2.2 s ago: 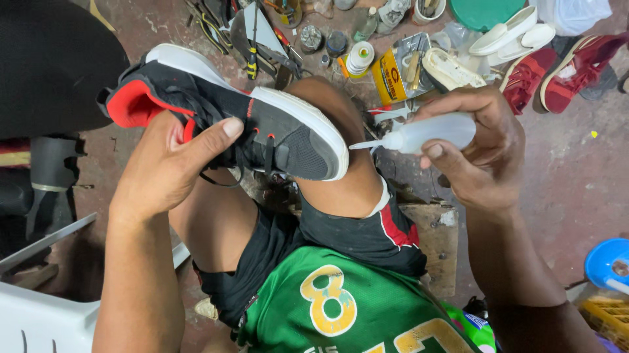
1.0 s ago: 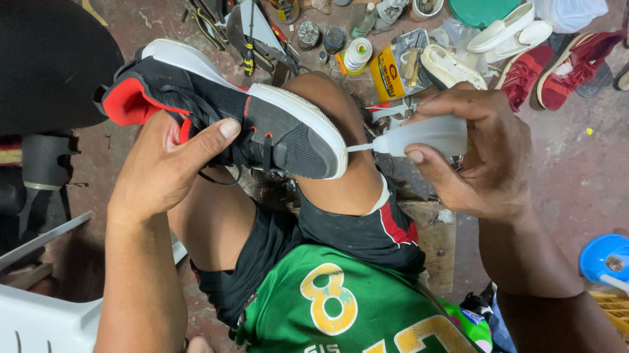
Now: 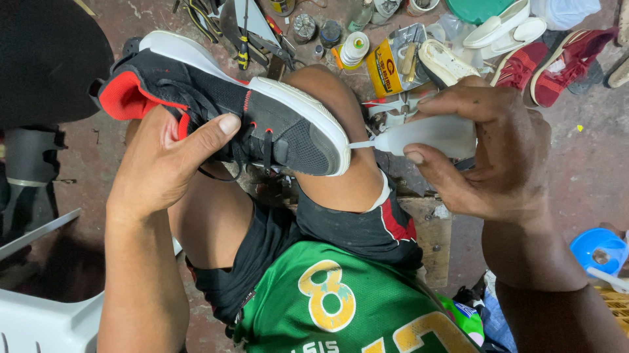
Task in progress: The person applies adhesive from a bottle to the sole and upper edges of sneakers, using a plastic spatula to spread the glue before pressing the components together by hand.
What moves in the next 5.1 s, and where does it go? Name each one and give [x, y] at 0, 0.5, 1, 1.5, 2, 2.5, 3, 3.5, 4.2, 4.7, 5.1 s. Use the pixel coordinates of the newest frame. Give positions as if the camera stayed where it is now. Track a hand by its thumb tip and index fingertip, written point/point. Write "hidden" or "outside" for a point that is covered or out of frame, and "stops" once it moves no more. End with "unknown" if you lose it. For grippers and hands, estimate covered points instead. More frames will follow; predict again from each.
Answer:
translucent glue squeeze bottle: [428, 137] [426, 140] [428, 140] [441, 127] [435, 133] [431, 136] [428, 141] [422, 148] [423, 143] [423, 147] [459, 133]
left hand: [232, 124]/[237, 110] [233, 126]/[238, 110] [237, 124]/[238, 108] [240, 132]/[227, 99] [236, 136]/[225, 100] [238, 135]/[221, 99] [236, 134]/[221, 99] [236, 137]/[221, 102] [231, 140]/[220, 102] [232, 138]/[228, 100] [230, 137]/[227, 101]
right hand: [403, 145]/[440, 100] [397, 150]/[436, 103] [401, 151]/[440, 108] [443, 121]/[473, 92] [432, 129]/[458, 95] [419, 137]/[452, 100] [414, 145]/[448, 108] [401, 149]/[436, 110] [404, 147]/[434, 106] [398, 149]/[431, 109] [427, 135]/[459, 89]

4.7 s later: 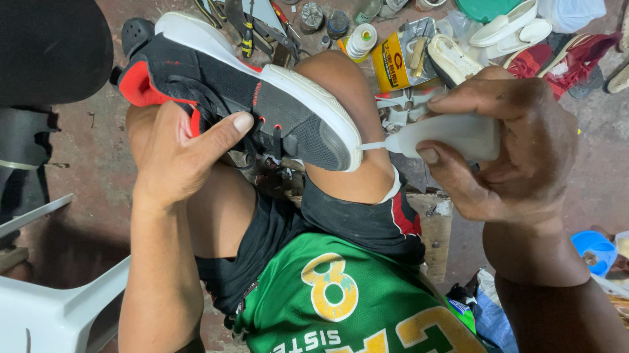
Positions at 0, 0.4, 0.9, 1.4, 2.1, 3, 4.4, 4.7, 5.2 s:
black and red sneaker with white sole: [239, 95] [240, 97] [243, 97] [242, 106] [243, 106] [245, 103] [253, 94] [260, 98] [255, 108]
translucent glue squeeze bottle: [445, 138] [484, 125] [445, 133] [448, 118] [430, 132] [437, 147] [396, 129] [394, 122] [381, 110]
left hand: [245, 123]/[241, 84] [243, 121]/[240, 85] [242, 123]/[240, 83] [249, 144]/[236, 92] [251, 151]/[217, 82] [252, 143]/[232, 90] [262, 125]/[250, 84] [266, 132]/[240, 77] [276, 152]/[222, 85]
right hand: [419, 140]/[456, 99] [451, 125]/[487, 80] [427, 137]/[464, 90] [432, 119]/[463, 77] [412, 137]/[440, 94] [410, 151]/[445, 118] [371, 145]/[386, 102] [368, 139]/[373, 101] [356, 132]/[361, 97]

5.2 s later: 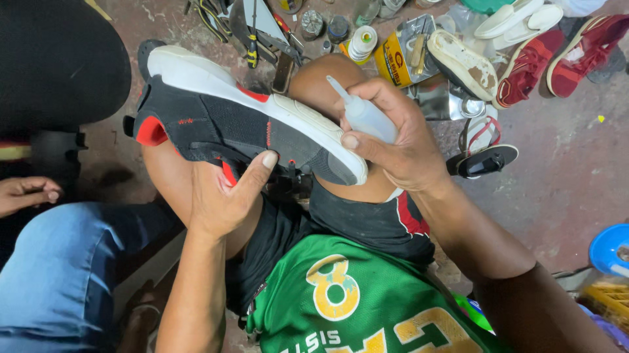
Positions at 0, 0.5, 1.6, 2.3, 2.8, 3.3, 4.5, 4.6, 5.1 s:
black and red sneaker with white sole: [246, 124] [245, 130] [264, 127] [285, 170] [287, 153] [271, 162] [273, 172] stops
translucent glue squeeze bottle: [369, 118] [352, 110] [398, 143] [381, 96] [385, 105] [413, 107] [421, 146] [419, 146] [415, 152]
left hand: [270, 163]/[214, 104] [287, 173]/[272, 145] [274, 158]/[230, 103] [239, 213]/[261, 171] [266, 222]/[272, 169] [235, 190]/[256, 169] [220, 163]/[252, 175] stops
right hand: [344, 141]/[349, 105] [328, 131]/[330, 100] [377, 161]/[385, 130] [375, 110]/[367, 81] [357, 118]/[375, 89] [411, 115]/[414, 92] [418, 150]/[449, 115] [417, 151]/[447, 117] [410, 159]/[444, 115]

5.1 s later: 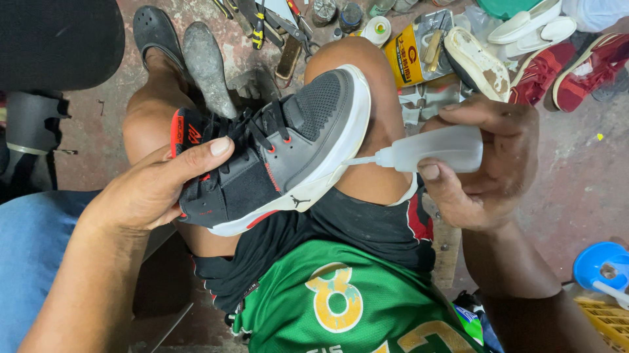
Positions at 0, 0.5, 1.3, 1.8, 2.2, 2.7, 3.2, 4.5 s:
translucent glue squeeze bottle: [432, 151] [432, 155] [429, 158] [431, 160] [431, 161] [450, 155] [448, 140] [496, 86]
left hand: [222, 145]/[250, 163] [222, 145]/[249, 165] [222, 146]/[253, 160] [222, 147]/[252, 157] [221, 148]/[252, 160] [222, 151]/[249, 162] [220, 151]/[245, 165] [231, 164]/[250, 159]
right hand: [426, 157]/[468, 114] [422, 166]/[467, 119] [417, 168]/[475, 122] [421, 167]/[471, 121] [415, 171]/[455, 121] [426, 167]/[478, 115] [435, 145]/[484, 105] [476, 90]/[519, 36]

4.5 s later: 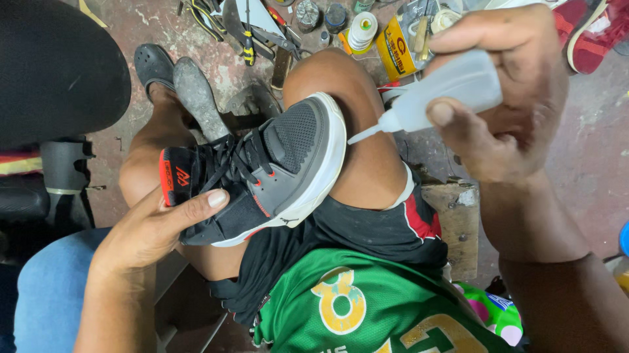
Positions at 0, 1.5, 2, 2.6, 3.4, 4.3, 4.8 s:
translucent glue squeeze bottle: [444, 93] [413, 153] [404, 163] [401, 167] [407, 160] [442, 84] [426, 132]
left hand: [216, 197]/[238, 186] [205, 187]/[217, 173] [207, 187]/[216, 174] [206, 187]/[219, 173] [206, 188]/[215, 177] [218, 200]/[232, 184] [216, 198]/[227, 180]
right hand: [423, 101]/[459, 40] [401, 155]/[407, 121] [390, 167]/[397, 137] [387, 171]/[392, 141] [393, 162]/[401, 133] [444, 91]/[443, 57] [414, 143]/[437, 109]

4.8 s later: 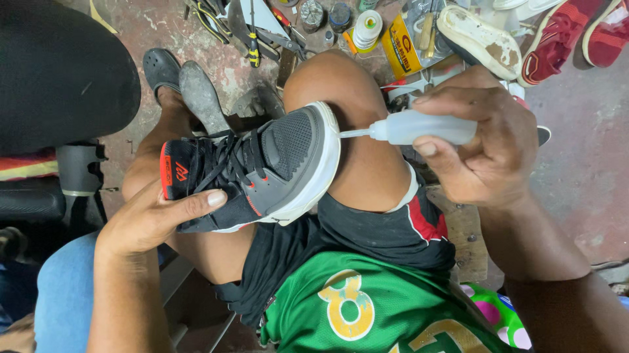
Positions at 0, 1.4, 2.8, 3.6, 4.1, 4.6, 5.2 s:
translucent glue squeeze bottle: [424, 128] [441, 127] [418, 141] [415, 143] stops
left hand: [217, 199]/[229, 180] [240, 215]/[243, 184] [250, 214]/[230, 190] [252, 215]/[231, 187] [252, 214]/[231, 188] [252, 215]/[233, 184] [253, 214]/[231, 182]
right hand: [412, 141]/[435, 105] [436, 145]/[469, 100] [403, 150]/[428, 118] [397, 154]/[415, 120] [397, 155]/[412, 125] [393, 153]/[412, 124] [397, 150]/[412, 117]

